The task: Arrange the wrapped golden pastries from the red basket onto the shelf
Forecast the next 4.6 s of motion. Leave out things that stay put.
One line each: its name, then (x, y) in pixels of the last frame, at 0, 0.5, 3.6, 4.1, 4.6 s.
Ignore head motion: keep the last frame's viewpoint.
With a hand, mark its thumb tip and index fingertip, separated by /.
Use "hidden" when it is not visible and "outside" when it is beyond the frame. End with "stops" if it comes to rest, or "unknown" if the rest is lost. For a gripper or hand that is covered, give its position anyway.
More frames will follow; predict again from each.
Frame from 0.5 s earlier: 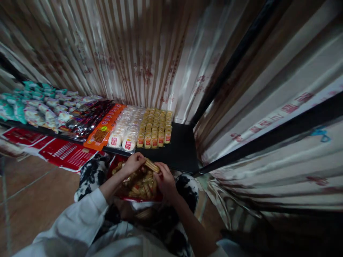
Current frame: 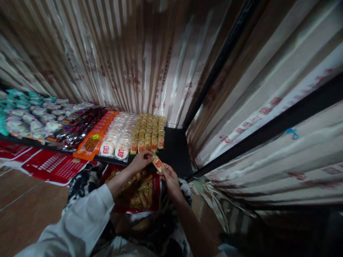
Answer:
wrapped golden pastry: (158, 163) (164, 153) (165, 123) stops
left hand: (153, 159)/(154, 156) (162, 150)/(166, 147) unknown
right hand: (162, 166)/(160, 164) (166, 156)/(166, 152) (138, 186)/(136, 180) unknown

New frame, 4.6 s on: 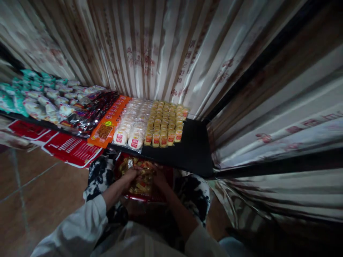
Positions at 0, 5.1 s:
wrapped golden pastry: (146, 171) (185, 116)

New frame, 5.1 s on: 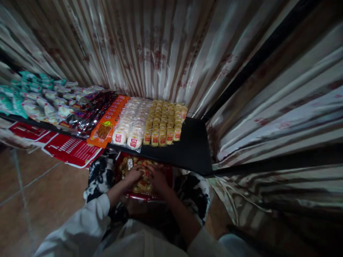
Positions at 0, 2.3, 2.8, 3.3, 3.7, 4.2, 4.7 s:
wrapped golden pastry: (146, 172) (184, 122) (184, 120) stops
right hand: (150, 176)/(146, 167) (188, 125)/(185, 121) unknown

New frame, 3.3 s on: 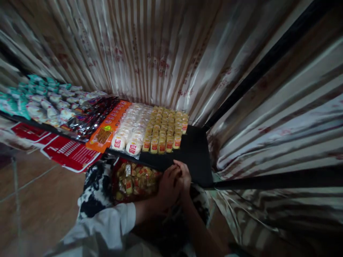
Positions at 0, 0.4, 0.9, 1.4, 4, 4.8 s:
wrapped golden pastry: hidden hidden hidden (148, 180) (185, 131) (185, 131)
left hand: (180, 179)/(182, 169) (138, 183)/(139, 179) (133, 175)/(131, 175) (142, 179)/(145, 176) (188, 163)/(191, 155) (148, 174)/(150, 170)
right hand: (179, 170)/(174, 162) (142, 188)/(138, 180) (132, 189)/(130, 181) (149, 186)/(151, 177) (183, 158)/(181, 149) (158, 175)/(154, 171)

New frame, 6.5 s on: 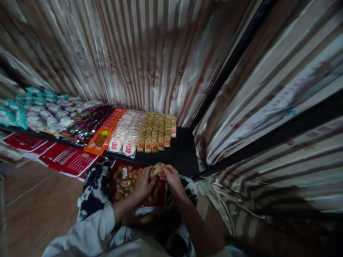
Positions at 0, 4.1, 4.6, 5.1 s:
wrapped golden pastry: (156, 170) (174, 134) stops

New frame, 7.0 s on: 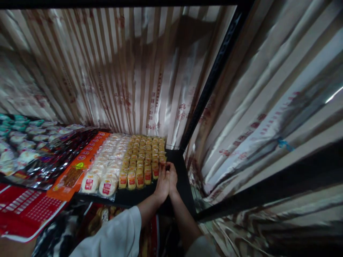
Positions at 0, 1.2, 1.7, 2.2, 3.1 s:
wrapped golden pastry: hidden hidden (131, 252) (137, 234) (164, 196)
right hand: (167, 171)/(164, 165) outside outside (141, 242)/(138, 236) (166, 199)/(164, 192)

